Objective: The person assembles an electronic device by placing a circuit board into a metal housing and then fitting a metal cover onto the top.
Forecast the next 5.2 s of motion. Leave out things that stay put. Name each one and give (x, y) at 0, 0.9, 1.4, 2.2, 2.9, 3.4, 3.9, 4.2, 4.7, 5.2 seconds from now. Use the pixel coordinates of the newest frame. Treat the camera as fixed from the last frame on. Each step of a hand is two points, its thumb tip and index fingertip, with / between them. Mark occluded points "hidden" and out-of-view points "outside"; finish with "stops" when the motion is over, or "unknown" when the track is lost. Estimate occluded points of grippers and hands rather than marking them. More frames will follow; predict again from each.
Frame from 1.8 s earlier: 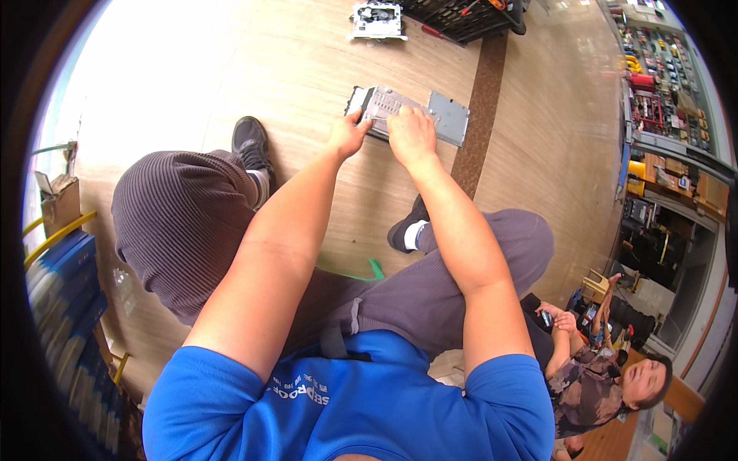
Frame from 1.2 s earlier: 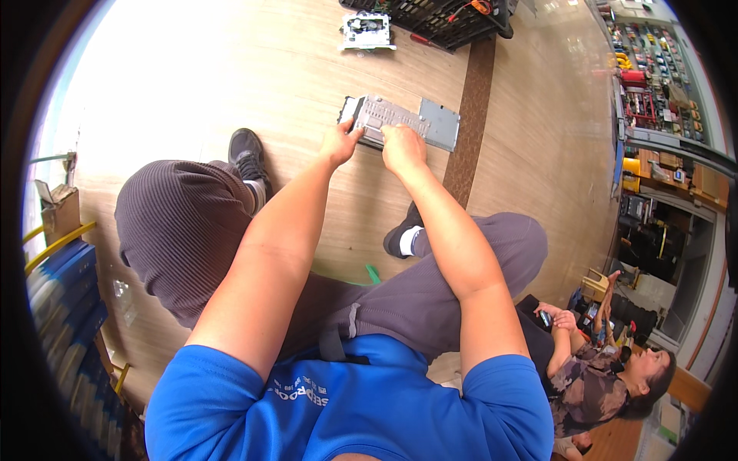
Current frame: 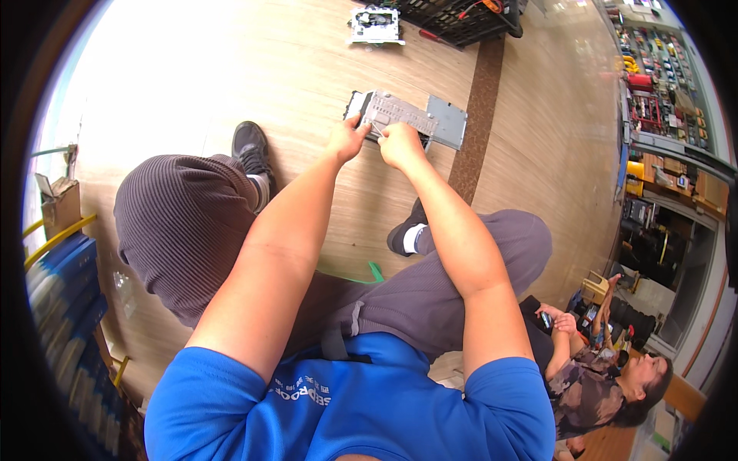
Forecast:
right hand: (382, 140)/(385, 140) (395, 130)/(396, 132) (384, 141)/(382, 140) (397, 132)/(396, 134) (382, 139)/(381, 135) (391, 138)/(389, 133) (396, 133)/(394, 133) (393, 138)/(393, 138) (397, 137)/(392, 130) (397, 130)/(396, 131)

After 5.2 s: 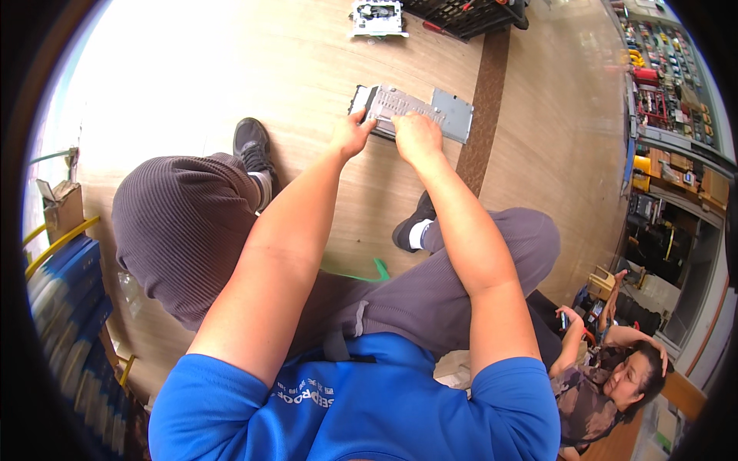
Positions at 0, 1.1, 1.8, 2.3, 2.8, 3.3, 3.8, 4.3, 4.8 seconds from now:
right hand: (399, 124)/(398, 125) (386, 134)/(384, 133) (401, 127)/(397, 126) (381, 134)/(379, 137) (398, 131)/(392, 125) (400, 125)/(398, 125) (397, 129)/(396, 128) (392, 132)/(388, 128) (398, 131)/(392, 125)

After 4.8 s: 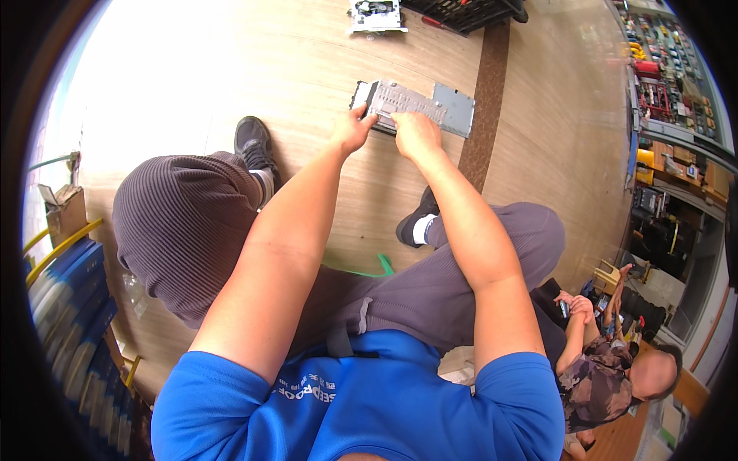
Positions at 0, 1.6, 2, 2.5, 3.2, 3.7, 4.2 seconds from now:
right hand: (400, 126)/(394, 121) (402, 125)/(397, 124) (403, 125)/(395, 119) (400, 123)/(398, 124) (400, 125)/(393, 120) (400, 118)/(397, 119) (388, 132)/(382, 132)

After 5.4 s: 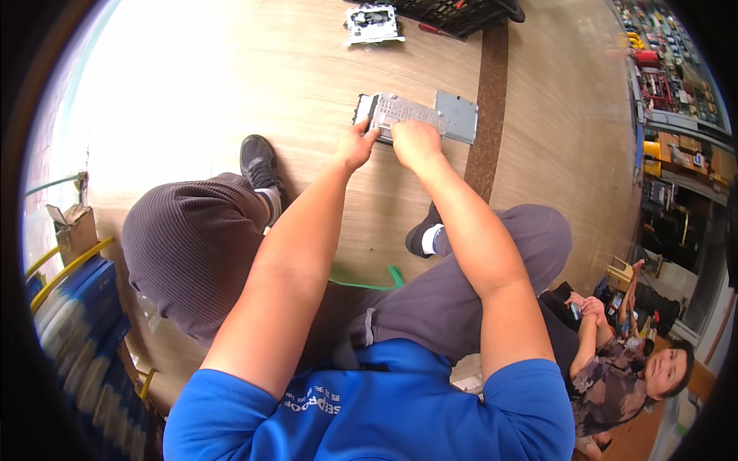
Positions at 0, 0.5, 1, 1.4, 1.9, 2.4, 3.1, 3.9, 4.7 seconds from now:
right hand: (400, 135)/(400, 138) (401, 137)/(395, 129) (398, 134)/(399, 134) (389, 144)/(381, 141) (399, 139)/(395, 137) (396, 136)/(397, 135) (398, 133)/(399, 133) (399, 138)/(394, 134) (392, 137)/(393, 140)

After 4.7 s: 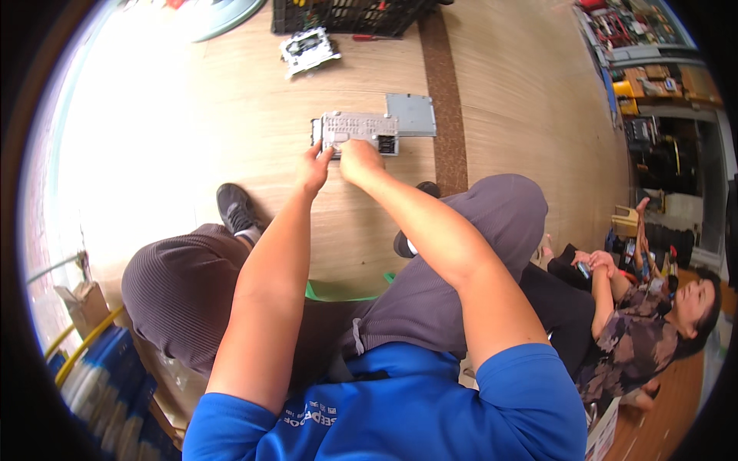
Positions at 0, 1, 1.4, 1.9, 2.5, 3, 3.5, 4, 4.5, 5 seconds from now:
green-handled screwdriver: (340, 145) (636, 207) (618, 181) (621, 184) (600, 158) (507, 118) (454, 117) (412, 113) (416, 120) (410, 122)
left hand: (332, 147)/(325, 139) (345, 139)/(355, 103) (349, 138)/(343, 123) (356, 159)/(353, 155) (375, 116)/(376, 103) (435, 150)/(457, 127) (411, 106)/(418, 82) (390, 145)/(422, 104) (399, 148)/(428, 108) (400, 146)/(426, 107)
right hand: (345, 151)/(348, 154) (525, 121)/(516, 121) (527, 117)/(518, 114) (524, 126)/(518, 121) (510, 94)/(504, 98) (469, 105)/(465, 99) (443, 127)/(444, 129) (405, 122)/(407, 121) (409, 129)/(407, 131) (409, 132)/(406, 133)

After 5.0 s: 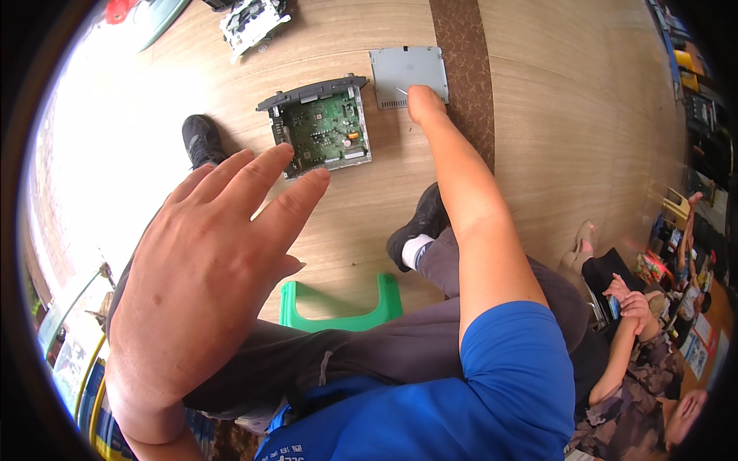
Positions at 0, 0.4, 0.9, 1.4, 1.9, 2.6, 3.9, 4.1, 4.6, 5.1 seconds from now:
gray metal cover plate: (408, 77) (408, 77) (408, 77) (408, 77) (411, 76) (436, 54) (331, 168) (320, 147) (322, 137) (320, 138)
green-handled screwdriver: (406, 92) (430, 105) (441, 118) (442, 133) (444, 150) stops
left hand: (272, 260)/(313, 168) (276, 254)/(322, 172) (269, 261)/(313, 183) (264, 255)/(308, 175) (265, 263)/(297, 177) (226, 141)/(229, 64) (298, 140)/(298, 136) (297, 134)/(292, 129) (297, 124)/(286, 118) (296, 121)/(282, 120)
right hand: (418, 96)/(415, 97) (424, 110)/(424, 108) (433, 119)/(436, 121) (439, 108)/(442, 103) (422, 103)/(421, 101) (463, 51)/(474, 50) (374, 142)/(383, 139) (361, 122)/(376, 121) (359, 122)/(371, 117) (360, 118)/(370, 113)

